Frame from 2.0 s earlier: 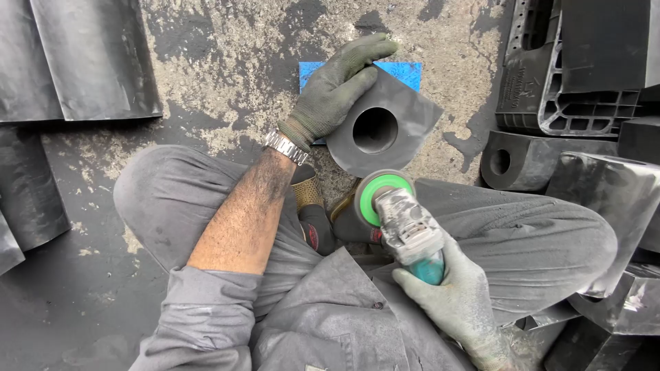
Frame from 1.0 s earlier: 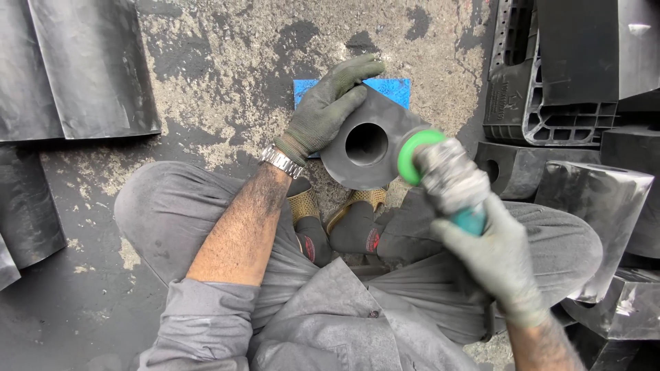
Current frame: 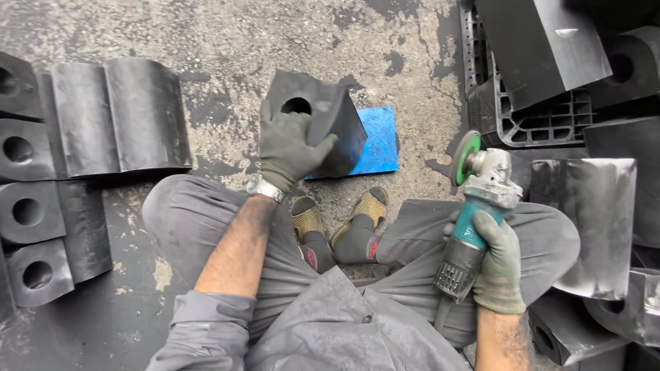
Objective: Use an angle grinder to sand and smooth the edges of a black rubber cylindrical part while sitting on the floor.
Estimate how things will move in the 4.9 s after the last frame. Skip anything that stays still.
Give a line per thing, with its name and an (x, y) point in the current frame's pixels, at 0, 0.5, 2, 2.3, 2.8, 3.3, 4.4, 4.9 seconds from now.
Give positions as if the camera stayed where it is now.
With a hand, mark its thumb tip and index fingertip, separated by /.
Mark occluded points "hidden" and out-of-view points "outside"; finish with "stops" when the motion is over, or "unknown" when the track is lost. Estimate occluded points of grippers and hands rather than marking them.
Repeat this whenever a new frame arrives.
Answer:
black rubber block with hole: (318, 126) (289, 144) (335, 137) stops
teal angle grinder with green disc: (477, 214) (465, 212) (285, 167) (282, 167) (334, 158) (306, 167) (379, 153) (464, 155)
left hand: (336, 137)/(312, 129) (244, 123)/(234, 145) (292, 205)/(290, 191) (281, 199)/(292, 189) (328, 191)/(335, 186) (308, 202)/(313, 195) (366, 179)/(376, 181) (405, 155)/(393, 137)
right hand: (479, 216)/(466, 208) (474, 215)/(453, 202) (266, 172)/(287, 159) (262, 172)/(283, 160) (311, 160)/(333, 154) (284, 170)/(304, 161) (360, 151)/(376, 152) (467, 142)/(461, 142)

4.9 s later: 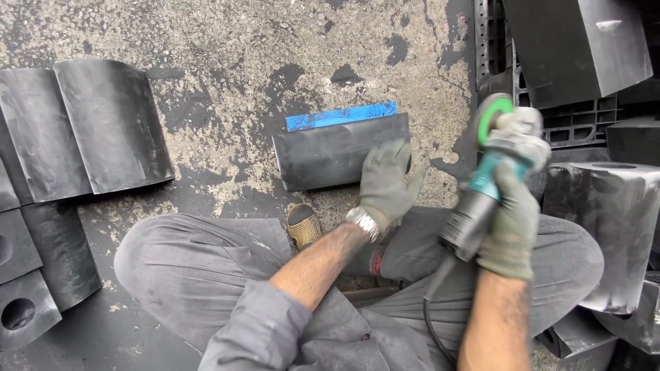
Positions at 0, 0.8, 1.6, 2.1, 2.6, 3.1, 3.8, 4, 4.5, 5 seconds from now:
black rubber block with hole: (342, 151) (350, 163) (315, 155) (257, 163) (273, 163) (392, 163) (365, 160) (398, 156) (396, 155) (390, 171)
teal angle grinder with green disc: (497, 177) (544, 200) (552, 199) (541, 200) (535, 202) (537, 201) (525, 203) (527, 204) (530, 211) (512, 266)
left hand: (424, 171)/(409, 146) (402, 181)/(395, 169) (368, 188)/(360, 163) (303, 188)/(265, 182) (317, 177)/(290, 171) (373, 213)/(388, 199) (414, 203)/(380, 183) (380, 204)/(387, 190) (423, 212)/(386, 177) (436, 295)/(422, 266)
right hand: (504, 165)/(493, 160) (574, 196)/(534, 186) (578, 192)/(539, 185) (567, 195)/(534, 180) (562, 197)/(527, 185) (560, 198)/(525, 187) (544, 196)/(522, 186) (546, 197)/(525, 187) (547, 203)/(525, 192) (521, 277)/(506, 247)

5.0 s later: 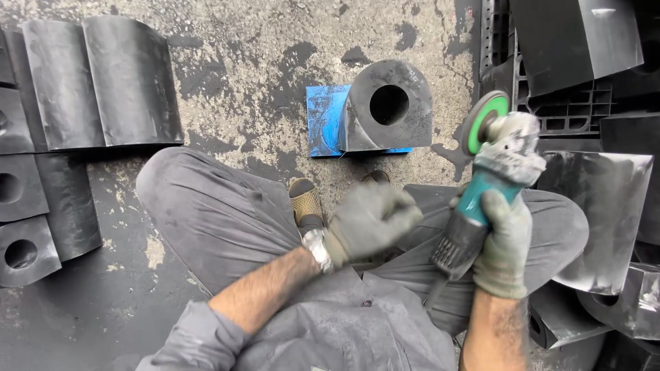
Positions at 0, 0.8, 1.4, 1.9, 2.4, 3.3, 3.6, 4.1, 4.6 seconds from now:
teal angle grinder with green disc: (487, 191) (415, 224) (410, 222) (421, 227) (442, 226) (448, 216) (423, 205) (426, 207) (438, 220)
left hand: (418, 224)/(407, 204) (422, 287)/(420, 282) (418, 284)/(419, 282) (425, 290)/(423, 285) (440, 284)/(438, 286) (448, 272)/(440, 279) (430, 258)/(436, 263) (429, 260)/(434, 264) (433, 281)/(440, 282)
right hand: (493, 193)/(482, 179) (412, 221)/(401, 218) (401, 218)/(394, 214) (413, 219)/(404, 216) (440, 215)/(429, 210) (446, 205)/(435, 203) (419, 198)/(413, 195) (422, 201)/(415, 199) (435, 214)/(426, 207)

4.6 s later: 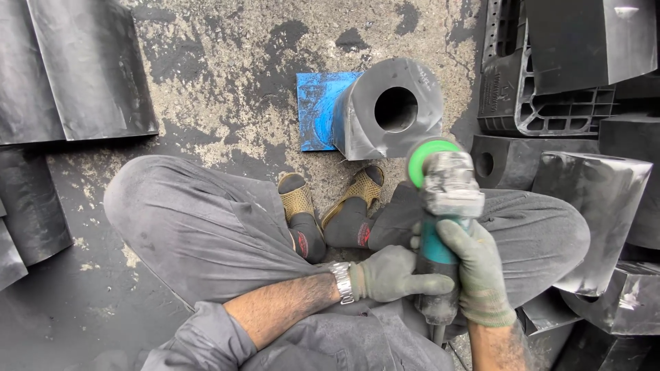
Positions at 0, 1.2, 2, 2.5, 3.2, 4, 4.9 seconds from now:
black rubber block with hole: (389, 110) (389, 110) (389, 110) (389, 110) (389, 110) (391, 135) (392, 140)
teal angle grinder with green disc: (444, 227) (444, 224) (446, 212) (448, 187) (467, 227) (439, 255) (434, 250)
left hand: (438, 292)/(441, 287) (439, 279)/(436, 277) (442, 270)/(436, 267) (444, 243)/(445, 245) (436, 274)/(447, 267) (392, 119)/(412, 82) (413, 107)/(413, 90)
right hand: (444, 223)/(432, 212) (448, 216)/(433, 204) (448, 207)/(432, 202) (451, 177)/(436, 168) (479, 219)/(452, 212) (438, 252)/(425, 240) (425, 247)/(419, 235)

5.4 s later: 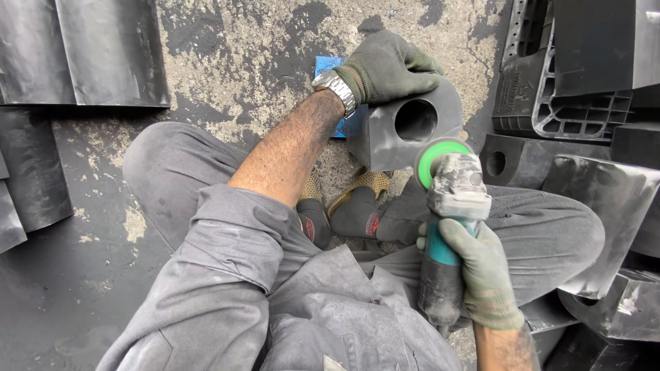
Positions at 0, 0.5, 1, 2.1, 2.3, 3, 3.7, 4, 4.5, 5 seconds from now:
teal angle grinder with green disc: (451, 230) (466, 215) (473, 215) (436, 242) (448, 242) (482, 244) (433, 245) (415, 232) (436, 240) (441, 241)
left hand: (433, 83)/(432, 73) (433, 84)/(432, 74) (432, 83)/(429, 72) (430, 82)/(427, 71) (431, 82)/(425, 69) (422, 68)/(413, 59) (390, 117)/(400, 38) (403, 87)/(403, 41) stops
right hand: (446, 223)/(434, 216) (466, 206)/(452, 201) (470, 207)/(456, 202) (426, 241)/(419, 230) (440, 238)/(432, 229) (485, 240)/(464, 229) (429, 241)/(417, 235) (406, 231)/(398, 222) (430, 237)/(420, 229) (434, 238)/(424, 232)

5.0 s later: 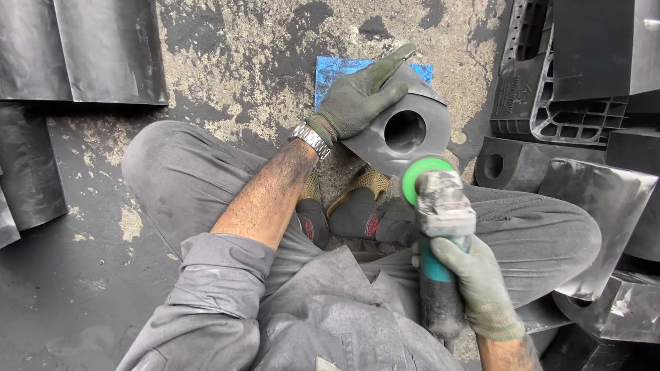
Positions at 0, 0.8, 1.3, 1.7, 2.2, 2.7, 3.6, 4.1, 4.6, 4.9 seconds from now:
teal angle grinder with green disc: (442, 245) (423, 226) (416, 209) (422, 222) (439, 243) (450, 234) (453, 243) (455, 230) (452, 233) (417, 237)
left hand: (405, 91)/(408, 46) (403, 89)/(406, 48) (395, 82)/(404, 54) (390, 78)/(396, 61) (382, 77)/(393, 62) (387, 98)/(384, 62) (389, 96)/(387, 64) (397, 88)/(402, 70) stops
right hand: (435, 242)/(425, 235) (416, 225)/(409, 216) (410, 204)/(401, 198) (415, 219)/(405, 215) (435, 239)/(423, 230) (447, 229)/(435, 219) (449, 239)/(436, 229) (453, 226)/(440, 218) (447, 228)/(435, 219) (409, 236)/(401, 221)

